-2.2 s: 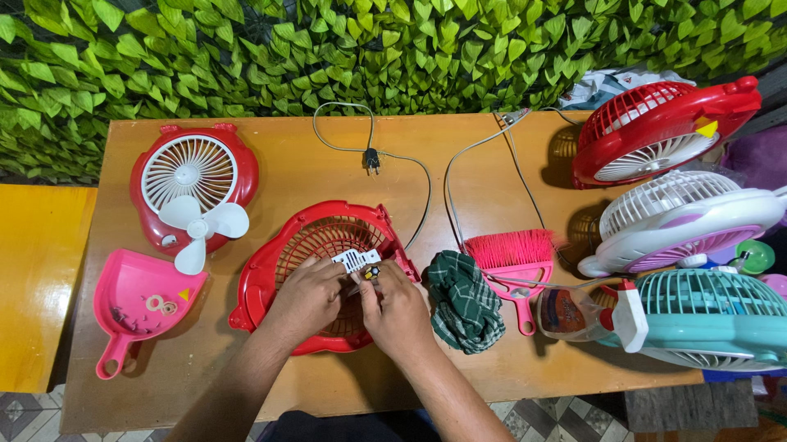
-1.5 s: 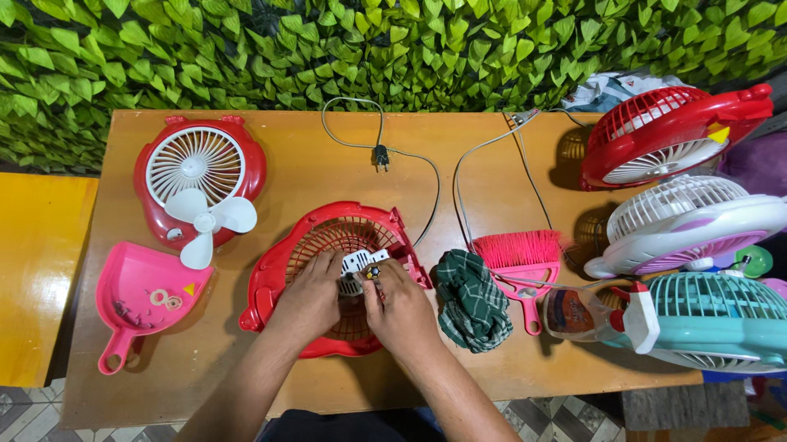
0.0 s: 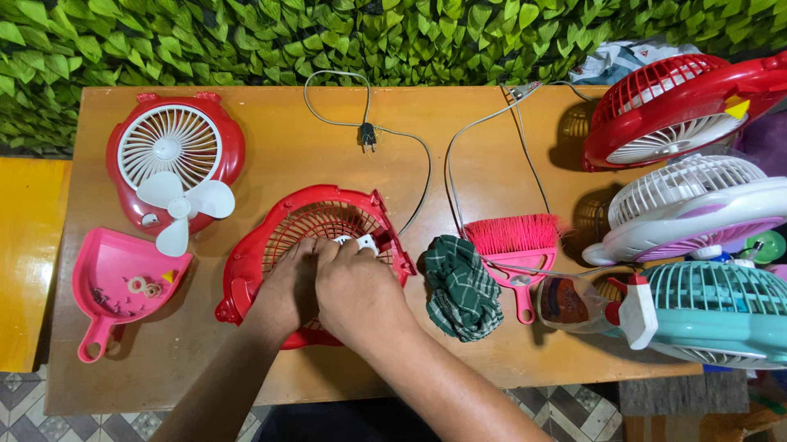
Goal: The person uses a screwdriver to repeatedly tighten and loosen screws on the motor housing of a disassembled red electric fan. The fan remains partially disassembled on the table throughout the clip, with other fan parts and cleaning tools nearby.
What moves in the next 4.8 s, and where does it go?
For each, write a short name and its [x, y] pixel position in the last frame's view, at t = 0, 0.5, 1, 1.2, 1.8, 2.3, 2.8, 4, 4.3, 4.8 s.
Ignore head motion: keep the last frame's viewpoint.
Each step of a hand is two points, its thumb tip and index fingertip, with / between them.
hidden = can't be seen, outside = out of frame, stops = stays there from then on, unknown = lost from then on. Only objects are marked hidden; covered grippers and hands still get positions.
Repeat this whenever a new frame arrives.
left hand: [331, 283]/[332, 257] [328, 284]/[323, 241] [327, 291]/[329, 247] [329, 297]/[323, 252] [331, 293]/[323, 246] [330, 294]/[323, 249] [330, 286]/[319, 246] [333, 287]/[325, 254] [340, 297]/[344, 251] [335, 290]/[325, 249]
right hand: [339, 281]/[344, 258] [330, 295]/[331, 249] [311, 285]/[327, 249] [321, 282]/[325, 238] [335, 288]/[333, 237] [334, 292]/[333, 247] [337, 297]/[335, 268] [340, 295]/[340, 268] [346, 300]/[347, 270] [349, 294]/[350, 278]

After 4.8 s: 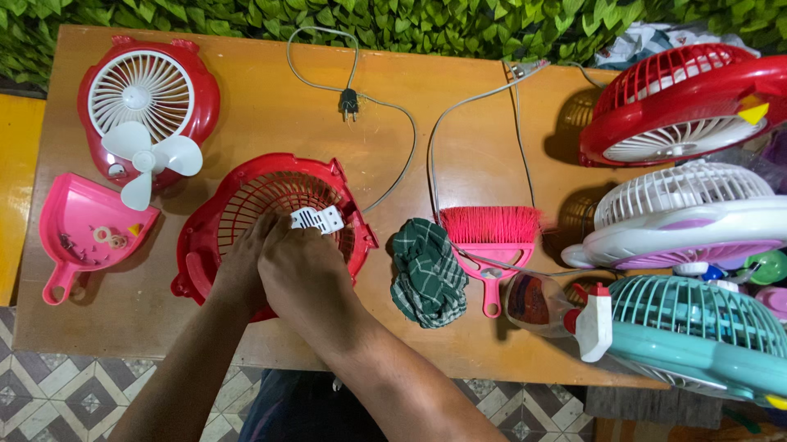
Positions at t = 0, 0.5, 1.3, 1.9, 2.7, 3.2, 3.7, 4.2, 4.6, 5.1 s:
yellow and black screwdriver: hidden hidden [391, 304] [378, 303] [375, 301] [376, 302] [380, 303] [384, 309] [383, 307] [380, 303]
left hand: [294, 257]/[286, 215] [290, 262]/[294, 210] [262, 271]/[233, 220] [50, 240]/[49, 244] [70, 244]/[62, 241] [76, 239]/[60, 246] [100, 262]/[91, 255] [231, 239]/[243, 224] [269, 206]/[276, 199] [281, 217]/[286, 207]
right hand: [289, 262]/[293, 246] [298, 252]/[301, 233] [385, 311]/[389, 300] [373, 308]/[381, 295] [371, 305]/[378, 294] [372, 308]/[380, 295] [375, 311]/[383, 297] stops

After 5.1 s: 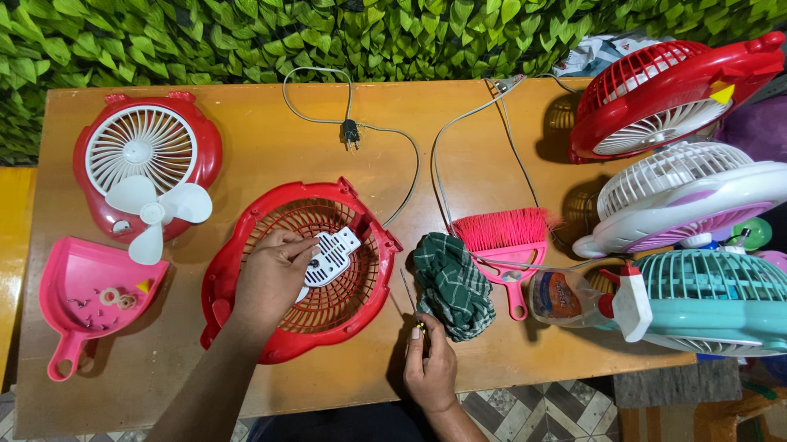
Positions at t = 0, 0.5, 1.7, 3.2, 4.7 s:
yellow and black screwdriver: [418, 322] [449, 327] [321, 244] hidden hidden
left hand: [317, 248]/[317, 239] [306, 287]/[297, 240] [297, 305]/[294, 272] [315, 297]/[310, 259] [322, 290]/[313, 265]
right hand: [418, 330]/[419, 316] [441, 332]/[450, 314] [308, 246]/[321, 239] [287, 261]/[306, 249] [279, 263]/[283, 252]

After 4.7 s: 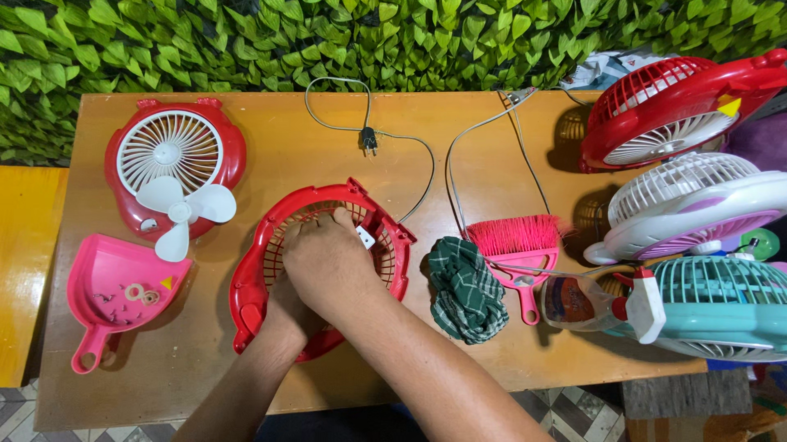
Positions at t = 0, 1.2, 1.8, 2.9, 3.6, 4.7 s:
right hand: [306, 257]/[309, 247] [308, 260]/[315, 256] [299, 248]/[309, 233] [303, 255]/[312, 229] [313, 257]/[322, 237] [390, 216]/[391, 209]

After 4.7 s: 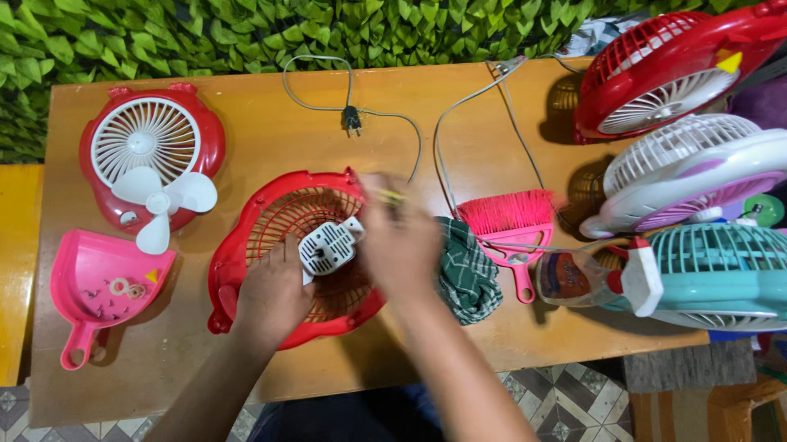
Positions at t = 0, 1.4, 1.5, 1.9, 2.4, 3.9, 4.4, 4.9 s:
yellow and black screwdriver: [389, 196] [410, 299] [410, 299] [417, 302] [436, 319] [270, 266] stops
left hand: [308, 288]/[293, 243] [84, 292]/[78, 304] [85, 298]/[83, 304] [97, 296]/[85, 305] [278, 320]/[274, 325] [236, 317]/[252, 320] [234, 318]/[251, 324] [235, 317]/[250, 326]
right hand: [375, 197]/[377, 190] [405, 307]/[410, 283] [405, 308]/[412, 283] [411, 313]/[418, 289] [423, 318]/[425, 309] [288, 279]/[287, 278] [290, 287]/[291, 281] [294, 284]/[294, 280]

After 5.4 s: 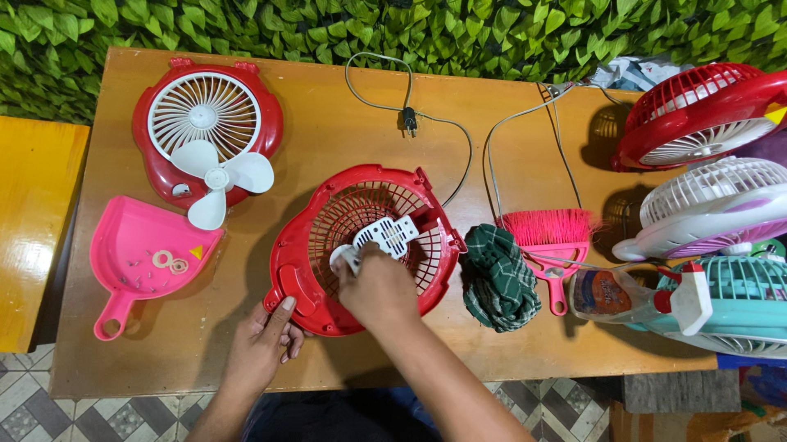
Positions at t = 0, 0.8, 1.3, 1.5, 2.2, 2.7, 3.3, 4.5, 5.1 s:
yellow and black screwdriver: [342, 266] [398, 266] [375, 274] [375, 273] [360, 270] hidden hidden hidden hidden
left hand: [291, 301]/[302, 309] [274, 298]/[289, 295] [274, 295]/[291, 296] [275, 295]/[292, 297] [274, 295]/[292, 302] [274, 301]/[286, 314] [273, 300]/[285, 314] [277, 301]/[289, 312] [279, 305]/[291, 317]
right hand: [344, 263]/[362, 265] [394, 270]/[397, 261] [368, 281]/[376, 269] [370, 281]/[378, 270] [354, 279]/[366, 272] [327, 280]/[334, 270] [336, 279]/[338, 267] [337, 281]/[344, 262] [351, 289]/[353, 274]

